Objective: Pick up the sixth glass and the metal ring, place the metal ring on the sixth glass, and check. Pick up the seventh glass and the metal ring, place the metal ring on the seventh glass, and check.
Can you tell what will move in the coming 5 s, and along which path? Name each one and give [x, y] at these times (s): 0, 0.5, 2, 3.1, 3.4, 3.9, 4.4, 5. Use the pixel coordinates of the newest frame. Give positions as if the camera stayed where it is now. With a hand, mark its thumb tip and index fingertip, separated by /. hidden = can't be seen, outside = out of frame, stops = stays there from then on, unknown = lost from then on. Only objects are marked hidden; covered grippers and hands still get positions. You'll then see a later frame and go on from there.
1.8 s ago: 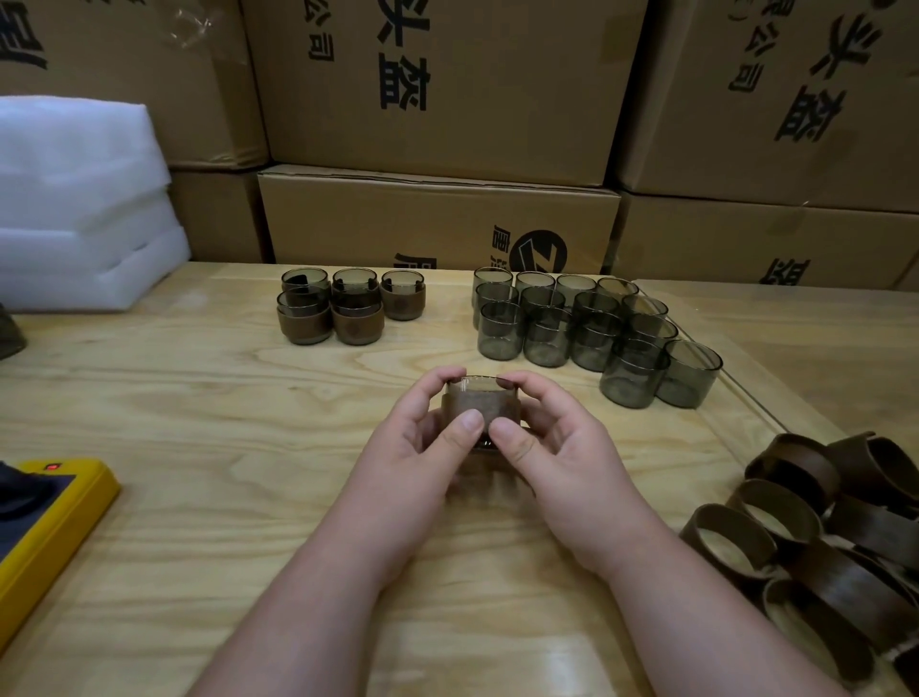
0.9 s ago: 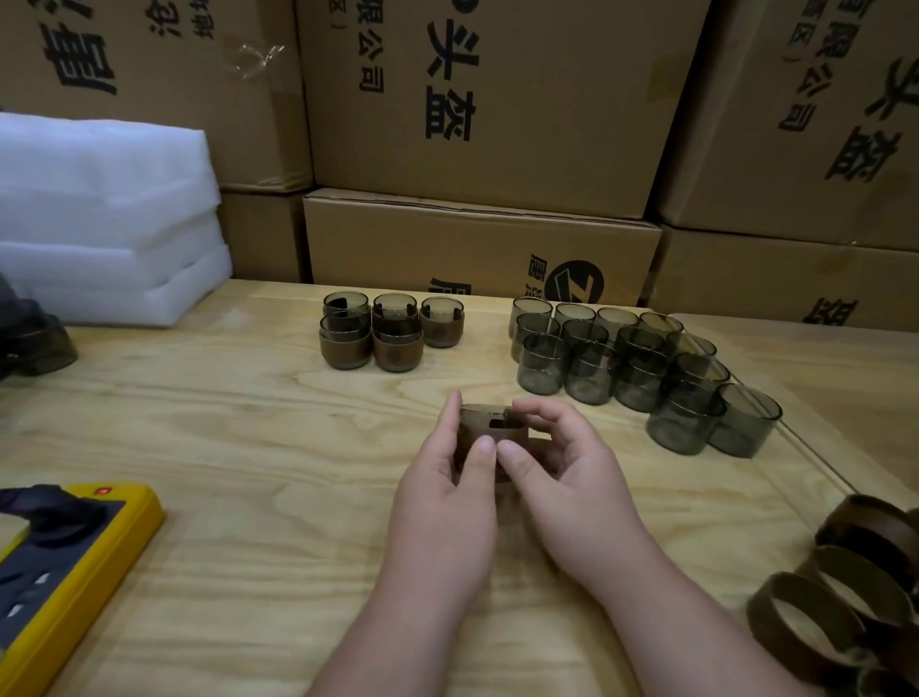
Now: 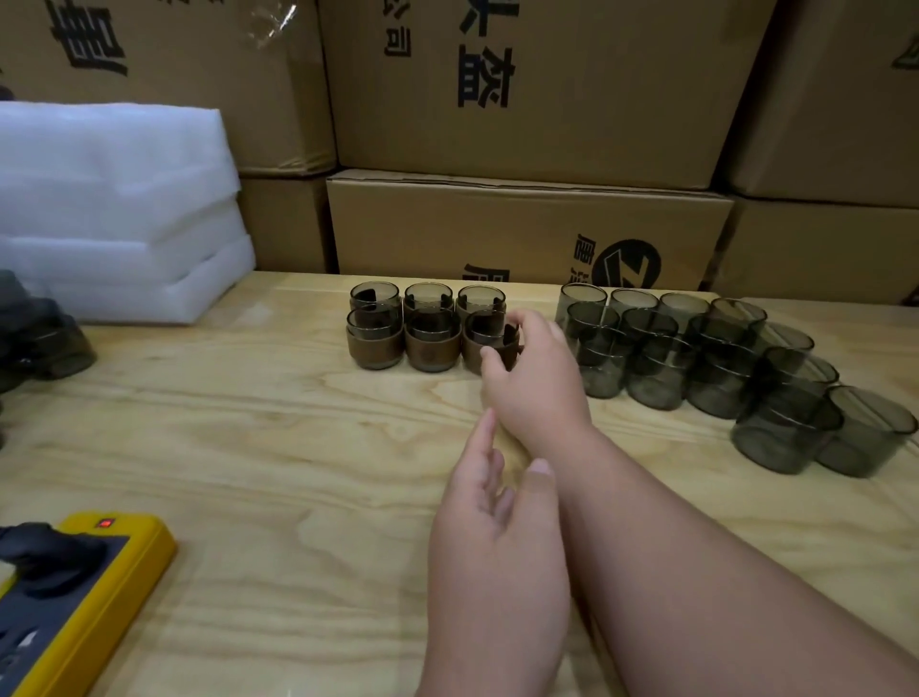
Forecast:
smoky glass cup: [784, 430] [784, 430] [583, 491] [590, 466] [592, 469] [589, 463] [577, 454] [615, 482]
left hand: [535, 460]/[500, 401] [530, 467]/[530, 430] [651, 554]/[574, 429] [686, 570]/[636, 428] [683, 567]/[636, 433] [678, 566]/[625, 424] [650, 544]/[604, 418] [643, 573]/[672, 452]
right hand: [487, 343]/[506, 309] [653, 412]/[658, 390] [692, 500]/[687, 445] [644, 488]/[630, 462] [691, 460]/[631, 457] [672, 485]/[619, 444] [643, 523]/[613, 440] [624, 504]/[638, 460]

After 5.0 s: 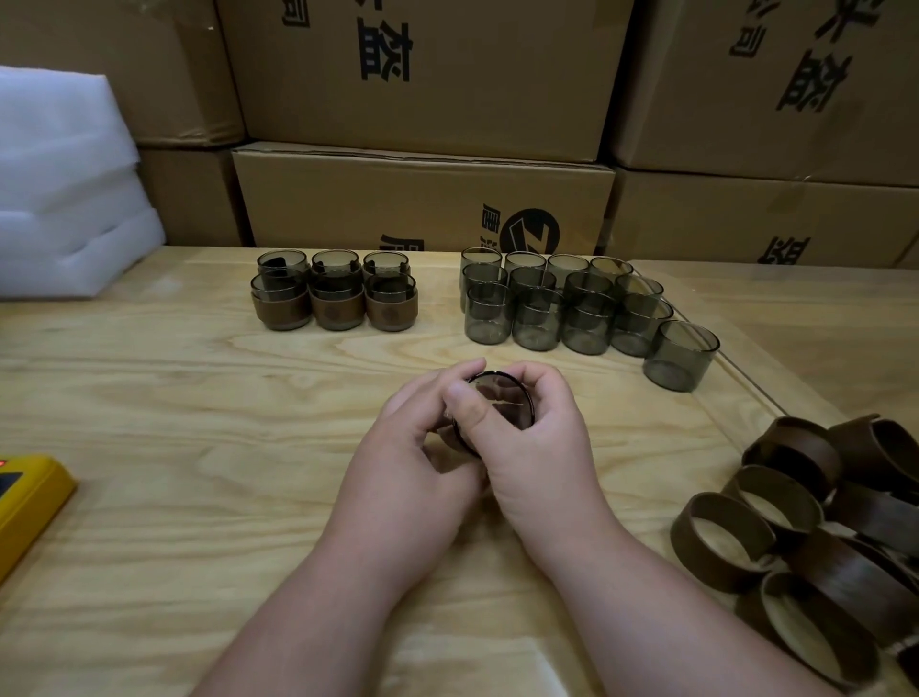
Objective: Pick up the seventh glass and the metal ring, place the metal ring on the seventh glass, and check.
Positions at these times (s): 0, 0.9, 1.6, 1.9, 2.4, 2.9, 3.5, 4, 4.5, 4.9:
smoky glass cup: [488, 410] [466, 399] [452, 389] [457, 394] [481, 419] [482, 434] [477, 400] [482, 385] [445, 391] [476, 409]
left hand: [481, 462]/[495, 363] [508, 451]/[464, 342] [489, 431]/[455, 344] [499, 439]/[464, 345] [500, 477]/[502, 368] [502, 480]/[524, 382] [448, 446]/[458, 365] [502, 455]/[490, 361] [484, 441]/[453, 356] [457, 456]/[478, 365]
right hand: [447, 399]/[484, 378] [503, 384]/[468, 368] [466, 397]/[439, 366] [494, 371]/[458, 359] [508, 359]/[493, 388] [490, 352]/[490, 404] [518, 362]/[473, 376] [476, 398]/[491, 348] [443, 423]/[453, 346] [437, 407]/[483, 376]

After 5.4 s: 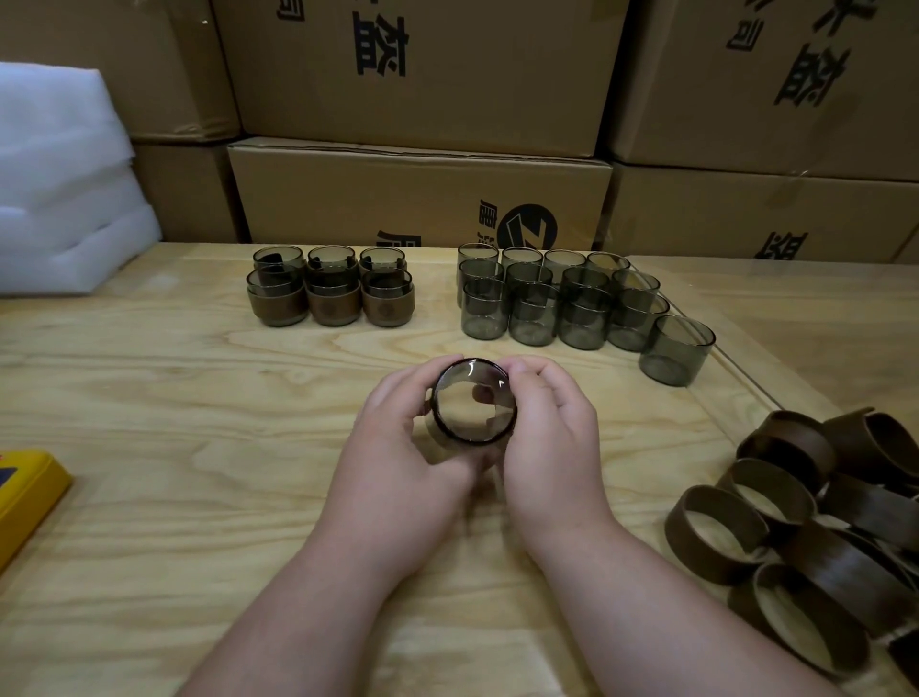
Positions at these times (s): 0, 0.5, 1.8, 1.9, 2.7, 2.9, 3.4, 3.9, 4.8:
smoky glass cup: [471, 404] [478, 396] [509, 439] [509, 441] [505, 440] [505, 440] [513, 447] [518, 456] [518, 456]
brown open ring band: [717, 533] [717, 533] [717, 533] [717, 533] [717, 533] [717, 533] [629, 463] [545, 394] [479, 377]
left hand: [494, 455]/[475, 361] [477, 452]/[481, 362] [526, 493]/[491, 399] [524, 496]/[489, 401] [523, 494]/[486, 395] [523, 493]/[485, 395] [530, 500]/[502, 402] [542, 480]/[488, 360] [495, 423]/[457, 350]
right hand: [510, 369]/[482, 377] [431, 394]/[458, 350] [529, 312]/[539, 292] [562, 306]/[562, 327] [559, 328]/[562, 378] [576, 351]/[574, 344] [631, 425]/[587, 417] [563, 363]/[549, 365] [473, 382]/[478, 336]

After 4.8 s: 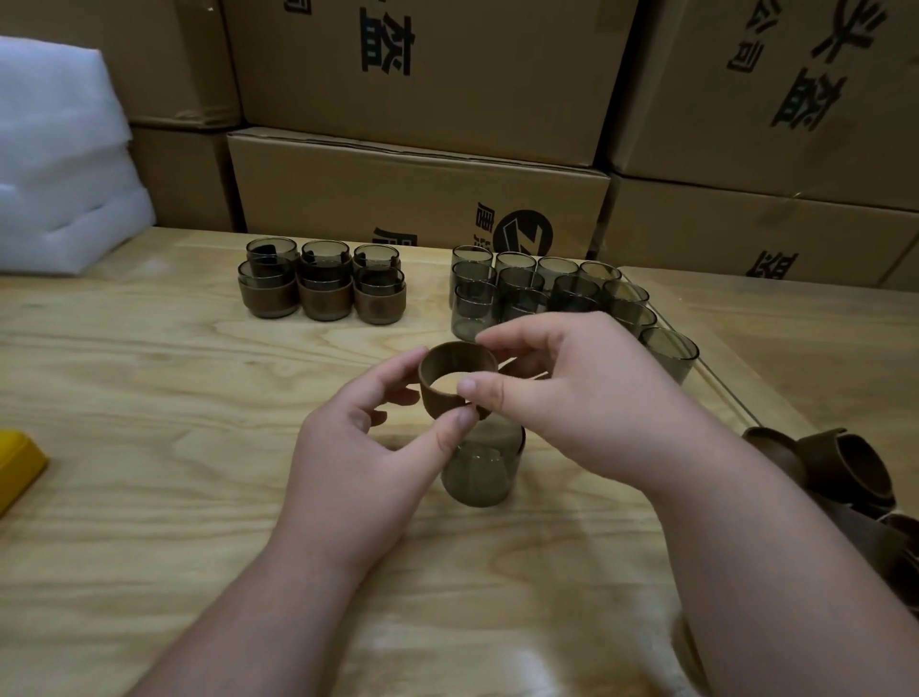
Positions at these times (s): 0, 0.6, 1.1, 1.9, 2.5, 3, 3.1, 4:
brown open ring band: [458, 379] [457, 382] [457, 385] [476, 397] [491, 409] [494, 414] [488, 410] [470, 388]
left hand: [474, 425]/[440, 352] [474, 426]/[443, 357] [458, 417]/[434, 348] [460, 442]/[467, 379] [477, 454]/[490, 402] [484, 459]/[492, 396] [480, 454]/[487, 390] [469, 432]/[448, 348]
right hand: [455, 384]/[463, 339] [459, 398]/[464, 337] [465, 389]/[457, 337] [484, 431]/[474, 383] [521, 429]/[484, 374] [513, 441]/[487, 385] [504, 435]/[480, 375] [479, 421]/[467, 357]

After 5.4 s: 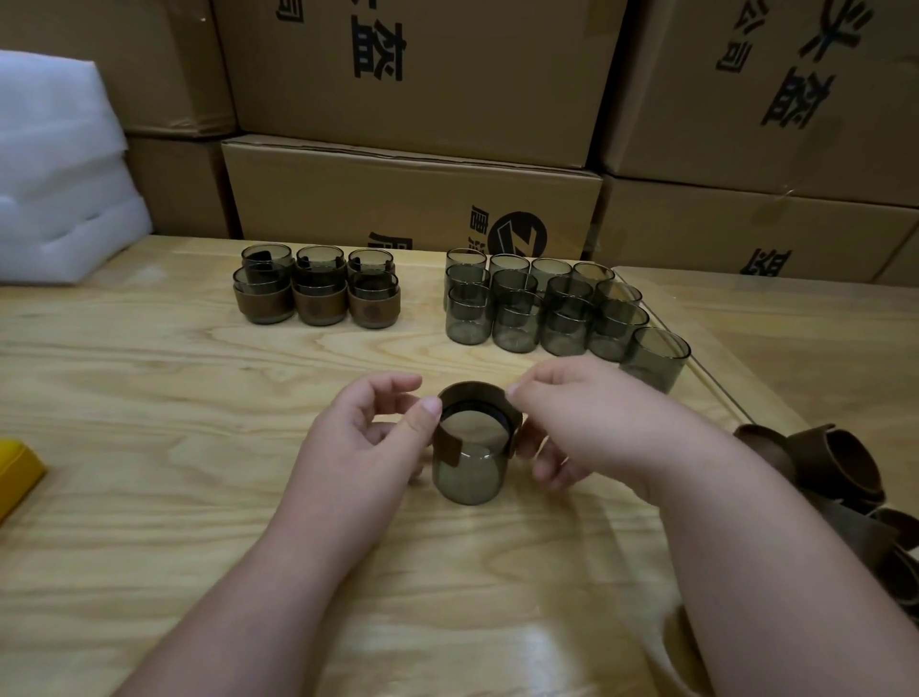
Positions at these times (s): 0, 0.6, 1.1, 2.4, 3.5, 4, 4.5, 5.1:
smoky glass cup: [470, 457] [441, 439] [438, 441] [443, 444] [444, 442] [439, 424] [431, 394] [426, 395]
brown open ring band: [475, 417] [439, 404] [434, 421] [438, 423] [437, 431] [431, 411] [423, 389] [418, 403]
left hand: [427, 400]/[418, 376] [395, 388]/[411, 364] [389, 406]/[398, 372] [403, 412]/[422, 382] [395, 428]/[419, 382] [428, 408]/[430, 403] [435, 436]/[411, 370] [413, 436]/[417, 379]
right hand: [510, 382]/[502, 413] [486, 385]/[446, 391] [483, 403]/[445, 387] [483, 406]/[449, 387] [490, 425]/[451, 391] [467, 387]/[464, 426] [444, 404]/[466, 351] [420, 430]/[441, 363]

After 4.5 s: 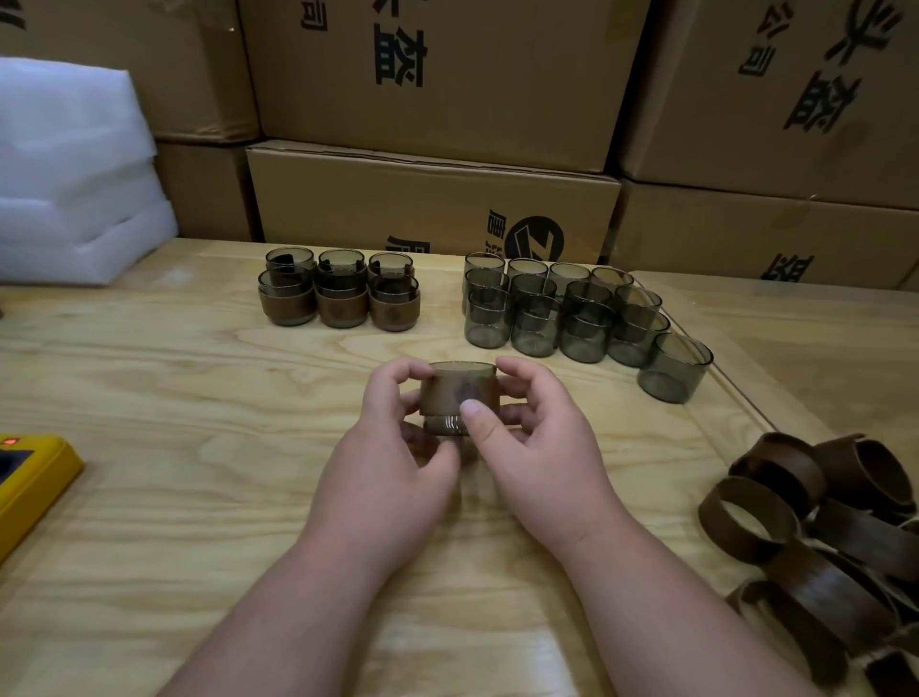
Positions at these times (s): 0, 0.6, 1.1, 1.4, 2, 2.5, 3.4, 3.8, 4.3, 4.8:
smoky glass cup: [459, 398] [453, 397] [429, 404] [433, 406] [431, 407] [318, 351] [265, 315] stops
brown open ring band: [459, 394] [453, 410] [432, 419] [437, 422] [434, 424] [322, 367] [264, 324] stops
left hand: [458, 439]/[437, 373] [435, 438]/[442, 382] [400, 413]/[415, 360] [400, 413]/[419, 361] [408, 411]/[424, 360] [340, 388]/[322, 343] [321, 388]/[309, 350] [321, 389]/[316, 350] [362, 390]/[373, 377] [362, 394]/[376, 368]
right hand: [469, 408]/[490, 355] [442, 433]/[464, 367] [428, 449]/[440, 388] [427, 451]/[442, 400] [428, 453]/[444, 402] [327, 387]/[343, 343] [260, 339]/[305, 287] [263, 336]/[310, 289] [405, 336]/[413, 316] [619, 362]/[690, 335]

